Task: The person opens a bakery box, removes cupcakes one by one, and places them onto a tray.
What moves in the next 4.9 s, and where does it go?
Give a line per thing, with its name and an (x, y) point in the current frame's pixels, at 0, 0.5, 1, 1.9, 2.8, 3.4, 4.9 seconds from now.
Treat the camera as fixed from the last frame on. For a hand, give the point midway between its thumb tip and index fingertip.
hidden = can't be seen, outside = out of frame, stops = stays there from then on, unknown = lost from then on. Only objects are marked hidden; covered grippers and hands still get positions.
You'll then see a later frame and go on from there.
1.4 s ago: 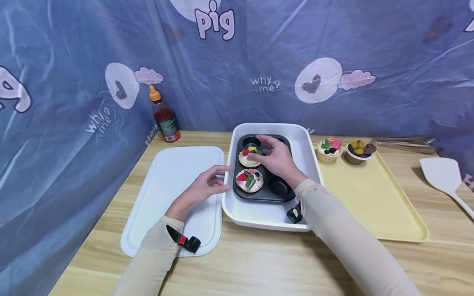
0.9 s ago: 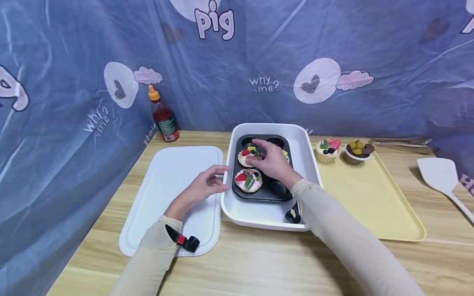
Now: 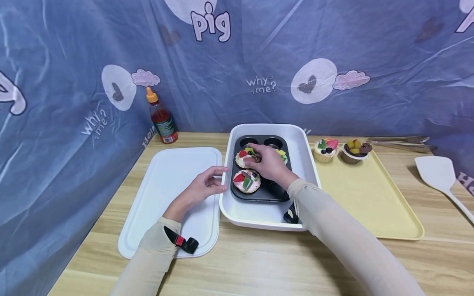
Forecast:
cream cupcake with strawberry and mixed fruit: (247, 157) (247, 157) (247, 157) (248, 158) (248, 159) (249, 158) (257, 148)
right hand: (251, 153) (251, 153) (250, 155) (251, 157) (250, 159) (251, 158) (261, 145)

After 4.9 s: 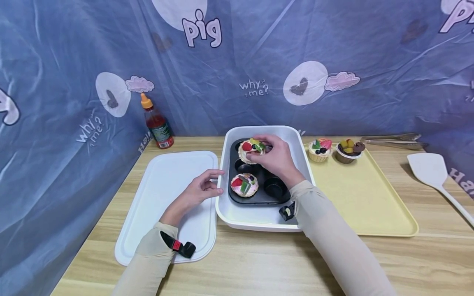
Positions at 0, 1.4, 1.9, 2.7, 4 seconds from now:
cream cupcake with strawberry and mixed fruit: (251, 150) (260, 149) (267, 142) (311, 139) (328, 171)
right hand: (255, 147) (265, 143) (273, 135) (320, 129) (335, 165)

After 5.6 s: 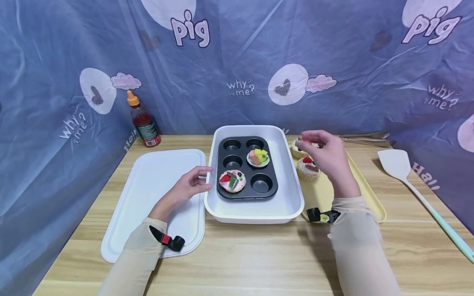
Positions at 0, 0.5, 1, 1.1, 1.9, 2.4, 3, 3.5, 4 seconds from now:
right hand: (305, 138) (274, 135) (260, 140) (260, 141) (258, 154) (258, 156) stops

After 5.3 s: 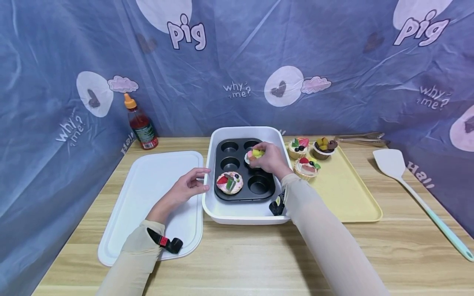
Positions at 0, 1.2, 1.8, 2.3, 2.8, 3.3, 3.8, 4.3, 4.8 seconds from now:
brown cupcake with yellow and pink fruit: (256, 156) (257, 155) (259, 155) (261, 157) (263, 155) (273, 150) (303, 144) (328, 145) (336, 155)
right hand: (256, 158) (258, 155) (260, 154) (262, 155) (265, 154) (275, 147) (307, 140) (332, 142) (339, 151)

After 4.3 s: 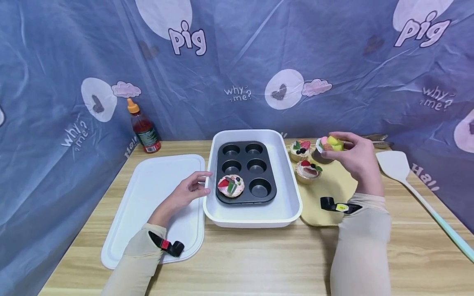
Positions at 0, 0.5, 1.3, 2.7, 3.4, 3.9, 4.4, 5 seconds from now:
brown cupcake with yellow and pink fruit: (328, 147) (336, 157) (335, 166) stops
right hand: (333, 144) (340, 153) (339, 164) (339, 163) (325, 139) (294, 135) (242, 155) (230, 166)

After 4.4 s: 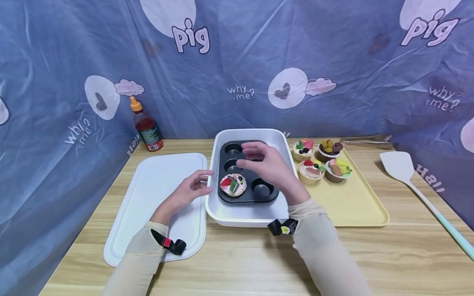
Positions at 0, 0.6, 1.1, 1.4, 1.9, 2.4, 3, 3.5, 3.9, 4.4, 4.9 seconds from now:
right hand: (244, 154) (232, 165) (232, 173) (232, 178) (233, 182) (232, 185) (232, 188) (231, 190) stops

